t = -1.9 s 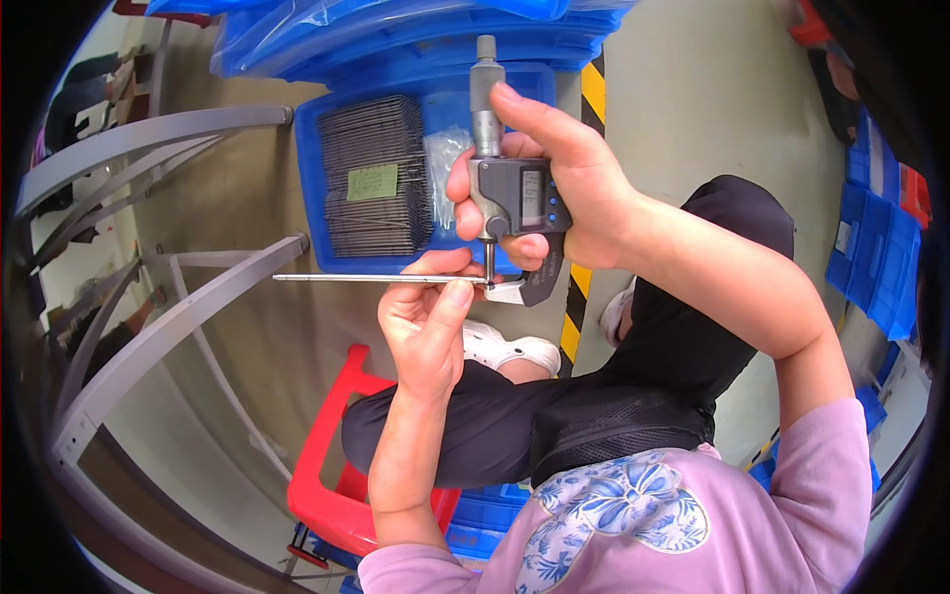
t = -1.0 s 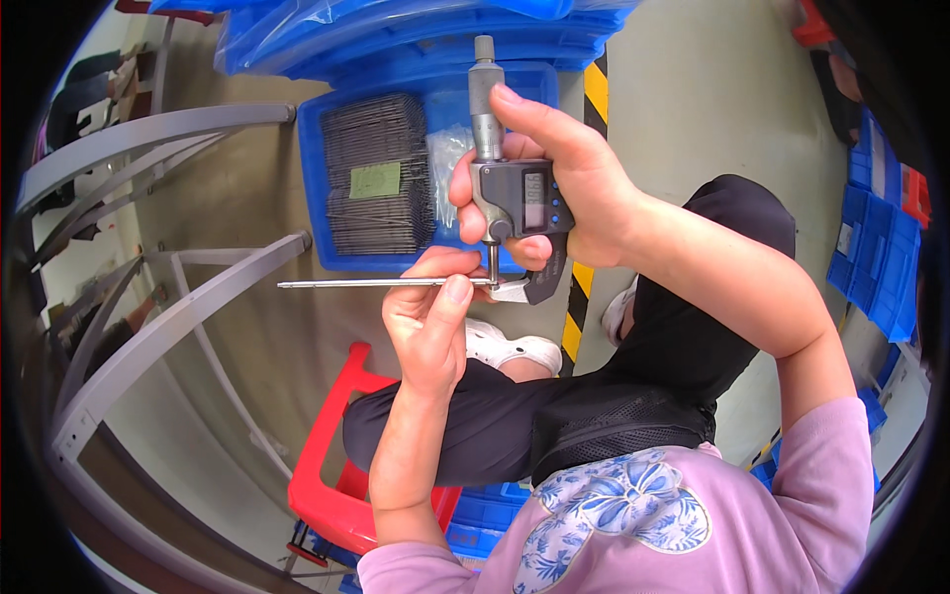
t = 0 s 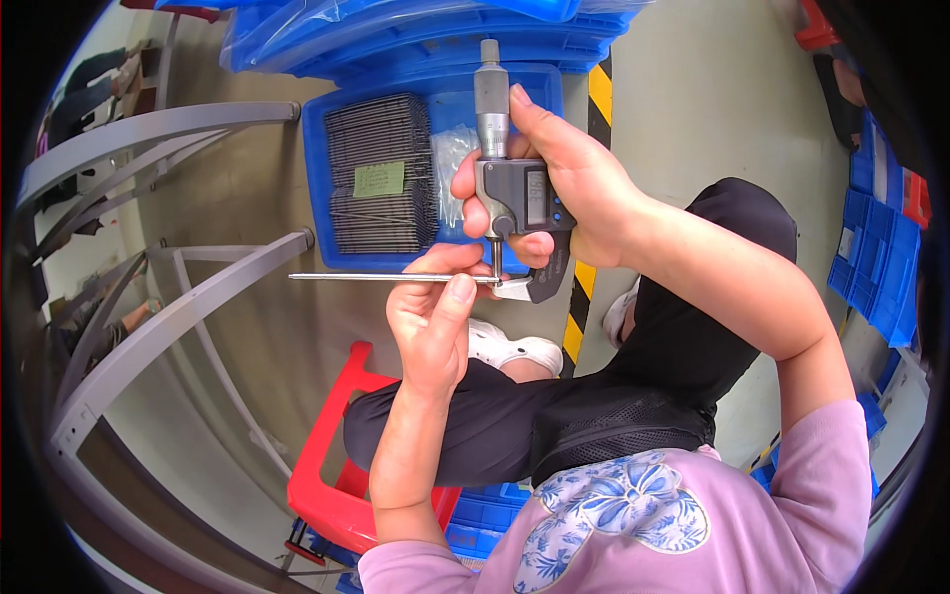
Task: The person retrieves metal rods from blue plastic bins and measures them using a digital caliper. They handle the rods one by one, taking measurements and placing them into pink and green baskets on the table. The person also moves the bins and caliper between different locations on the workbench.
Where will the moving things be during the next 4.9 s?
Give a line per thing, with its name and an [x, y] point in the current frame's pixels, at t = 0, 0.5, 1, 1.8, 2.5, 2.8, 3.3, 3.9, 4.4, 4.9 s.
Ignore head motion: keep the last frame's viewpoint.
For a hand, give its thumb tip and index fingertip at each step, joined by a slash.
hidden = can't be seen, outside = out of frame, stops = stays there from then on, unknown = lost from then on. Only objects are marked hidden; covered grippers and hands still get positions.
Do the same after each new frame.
digital micrometer: [517, 193] [518, 195] [516, 197] [519, 192] [516, 193] [518, 192] [515, 185] [524, 155] [517, 177] [515, 188]
thin metal rod: [395, 278] [396, 284] [404, 277] [400, 281] [401, 283] [401, 283] [402, 255] [384, 265] [380, 267] [389, 275]
left hand: [464, 280]/[468, 247] [469, 289]/[473, 247] [471, 274]/[470, 245] [471, 283]/[467, 245] [472, 287]/[466, 245] [471, 287]/[465, 244] [436, 297]/[453, 262] [318, 364]/[356, 227] [440, 260]/[442, 246] [456, 272]/[452, 256]
right hand: [518, 89]/[468, 186] [511, 94]/[473, 195] [513, 93]/[468, 196] [505, 95]/[471, 197] [509, 97]/[473, 196] [501, 96]/[472, 198] [483, 130]/[479, 176] [489, 173]/[483, 159] [510, 87]/[474, 177] [518, 86]/[467, 181]

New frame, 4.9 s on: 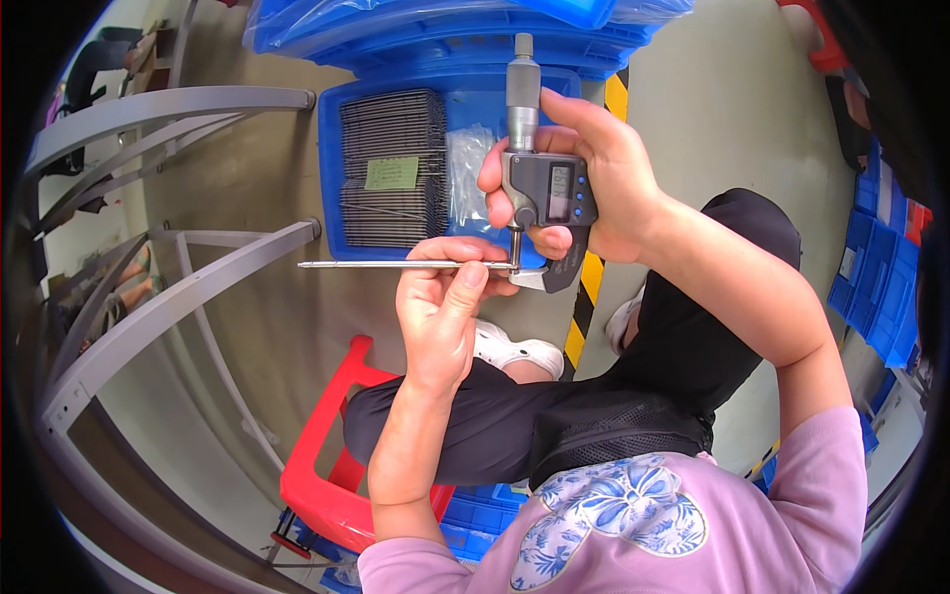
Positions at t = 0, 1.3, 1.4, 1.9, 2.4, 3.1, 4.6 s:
digital micrometer: [542, 186] [542, 195] [546, 193] [552, 173] [607, 177] [633, 183] [629, 185]
thin metal rod: [408, 264] [414, 277] [419, 277] [440, 215] hidden hidden hidden
left hand: [476, 266]/[472, 249] [491, 282]/[479, 259] [489, 279]/[481, 258] [440, 199]/[447, 207] [398, 190]/[388, 186] [413, 138]/[422, 124] [407, 127]/[389, 131]
right hand: [550, 87]/[495, 176] [535, 95]/[494, 193] [533, 95]/[498, 193] [552, 90]/[505, 164] [612, 105]/[567, 165] [632, 143]/[600, 172] [629, 159]/[597, 170]

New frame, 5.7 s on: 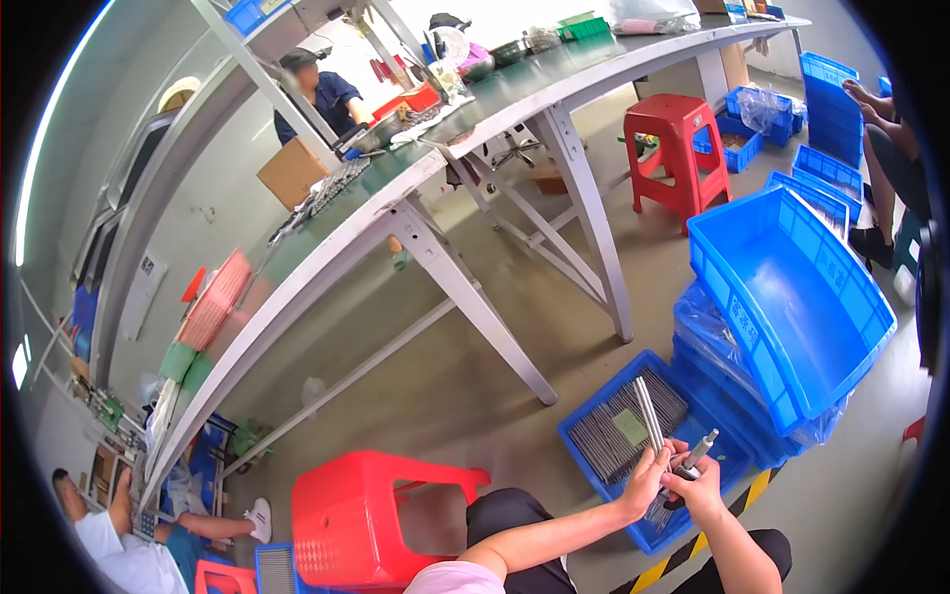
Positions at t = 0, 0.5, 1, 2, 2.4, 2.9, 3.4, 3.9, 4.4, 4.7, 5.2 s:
digital micrometer: [687, 469] [705, 469] [735, 471] [731, 473] stops
bunch of metal rods: [652, 423] [642, 445] [645, 456] [651, 460] [649, 458] [649, 462] [649, 462] [648, 463] [649, 463] [649, 464] [640, 455]
left hand: [665, 448]/[675, 447] [671, 465]/[676, 460] [657, 461]/[669, 464] [663, 467]/[673, 469] [660, 465]/[671, 469] [658, 469]/[667, 467] [658, 472]/[669, 465] [657, 473]/[668, 466] [658, 474]/[669, 467] [656, 475]/[668, 467] [656, 467]/[664, 461]
right hand: [664, 478]/[674, 468] [681, 482]/[688, 473] [765, 434]/[721, 456] stops

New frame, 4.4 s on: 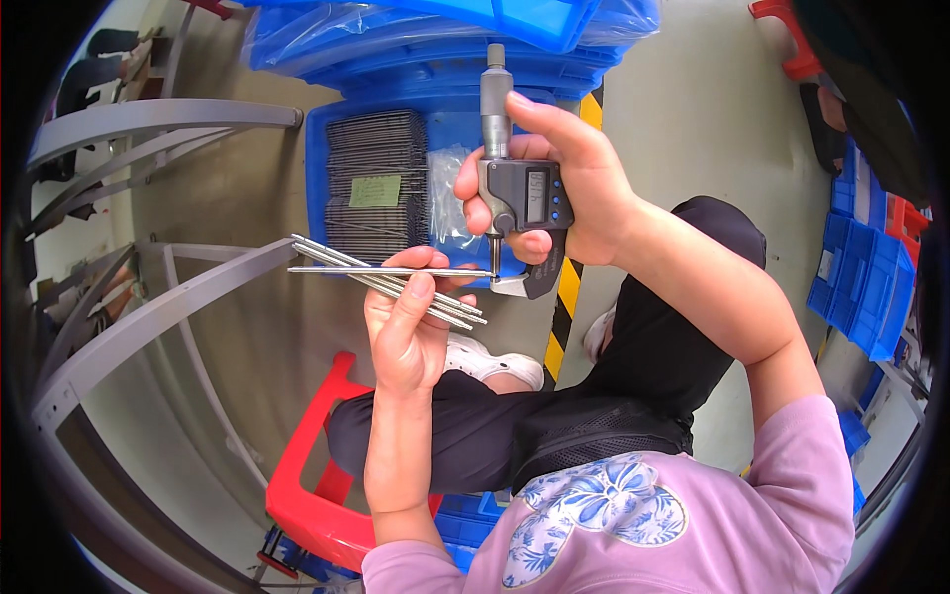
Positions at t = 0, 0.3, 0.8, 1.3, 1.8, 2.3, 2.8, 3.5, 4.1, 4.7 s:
digital micrometer: [520, 193] [527, 188] [506, 194] [497, 155] [502, 168] [483, 222] [496, 219] [499, 227] [519, 213] [510, 208]
bunch of metal rods: [387, 281] [390, 281] [376, 272] [460, 263] [331, 256] [362, 265] [355, 282] [367, 279] stops
left hand: [417, 279]/[424, 249] [416, 281]/[423, 251] [410, 263]/[417, 240] [505, 298]/[514, 286] [349, 259]/[365, 232] [395, 266]/[409, 247] [390, 281]/[410, 266] [406, 280]/[423, 267] [418, 276]/[428, 258] [420, 283]/[418, 250]
right hand: [520, 92]/[472, 189] [511, 94]/[471, 191] [525, 88]/[471, 181] [464, 188]/[469, 165] [486, 157]/[479, 151] [455, 261]/[463, 239] [531, 103]/[474, 195] [531, 104]/[470, 203] [529, 94]/[469, 200] [526, 105]/[470, 195]

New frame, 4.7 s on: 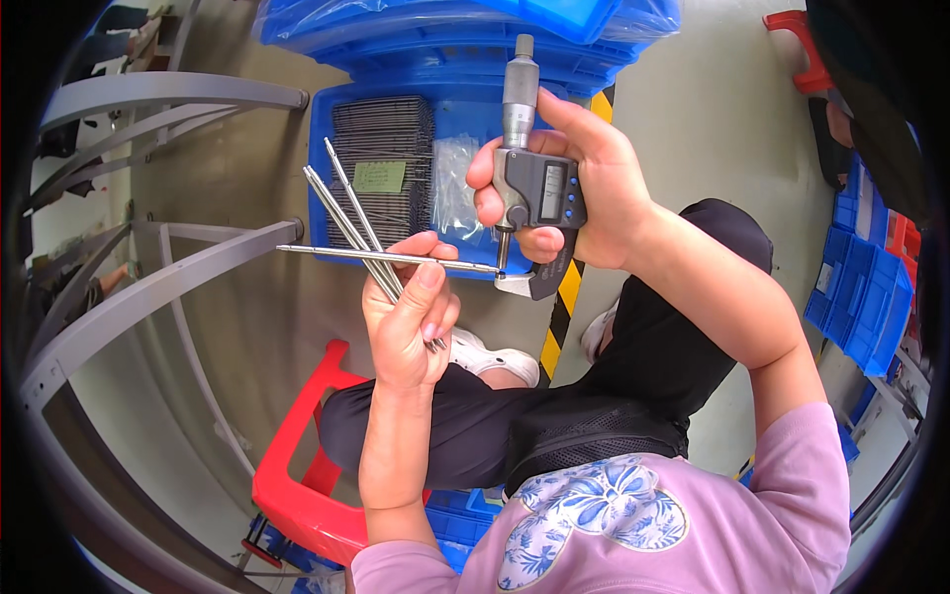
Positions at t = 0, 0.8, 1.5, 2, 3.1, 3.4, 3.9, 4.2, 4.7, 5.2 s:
digital micrometer: [534, 187] [529, 189] [542, 187] [583, 195] [83, 495] stops
bunch of metal rods: [374, 255] [384, 255] [360, 234] [379, 241] hidden hidden outside outside hidden hidden
left hand: [424, 268]/[424, 234] [423, 264]/[425, 232] [392, 211]/[387, 218] [356, 241]/[365, 238] unknown
right hand: [546, 91]/[483, 178] [537, 81]/[480, 182] [554, 94]/[496, 177] [576, 132]/[539, 189] [95, 517]/[77, 494] [90, 502]/[79, 494] [133, 530]/[129, 519] [141, 536]/[135, 526] [138, 526]/[132, 514] unknown

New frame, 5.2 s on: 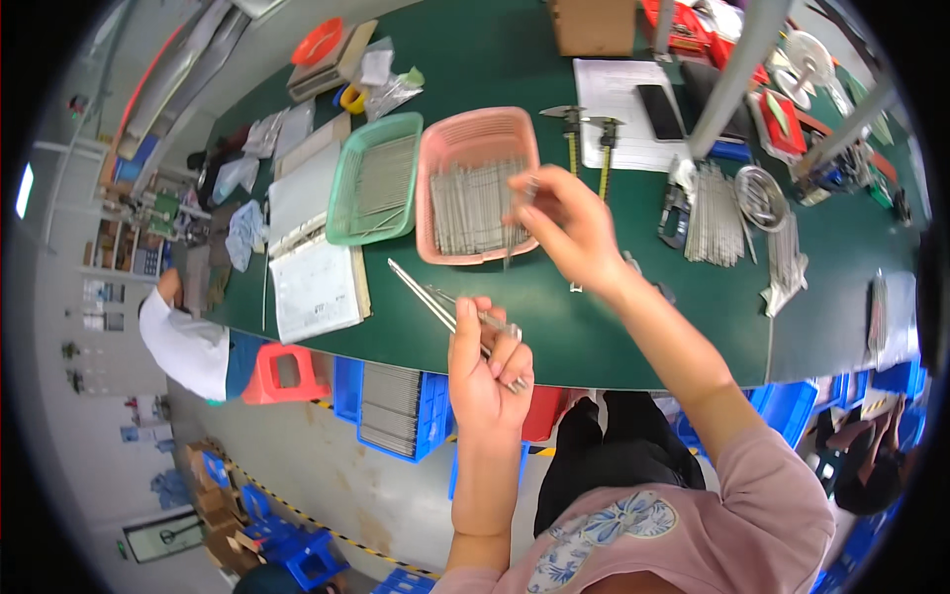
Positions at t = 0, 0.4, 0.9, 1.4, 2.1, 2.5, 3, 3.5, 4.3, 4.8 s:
bunch of metal rods: [453, 318] [710, 332] [760, 438] [742, 449] [737, 453] [664, 397] [540, 516] [471, 551] [434, 553] [427, 550]
thin metal rod: [518, 223] [780, 328] [805, 384] [793, 390] [792, 392] [865, 287] [784, 341] [794, 420] hidden hidden
left hand: [460, 304]/[485, 301] [738, 317]/[764, 304] [805, 385]/[802, 340] [796, 392]/[788, 344] [786, 399]/[791, 341] [777, 414]/[778, 376] [736, 498]/[742, 466] [672, 511]/[686, 467] [450, 543]/[451, 541] [440, 535]/[444, 533]
right hand: [528, 212]/[524, 188] [784, 345]/[804, 323] [820, 386]/[828, 360] [817, 381]/[819, 355] [814, 384]/[822, 350] [907, 317]/[908, 315] [872, 278]/[872, 286] [881, 310]/[877, 321] [518, 130]/[522, 130] [654, 244]/[659, 227]

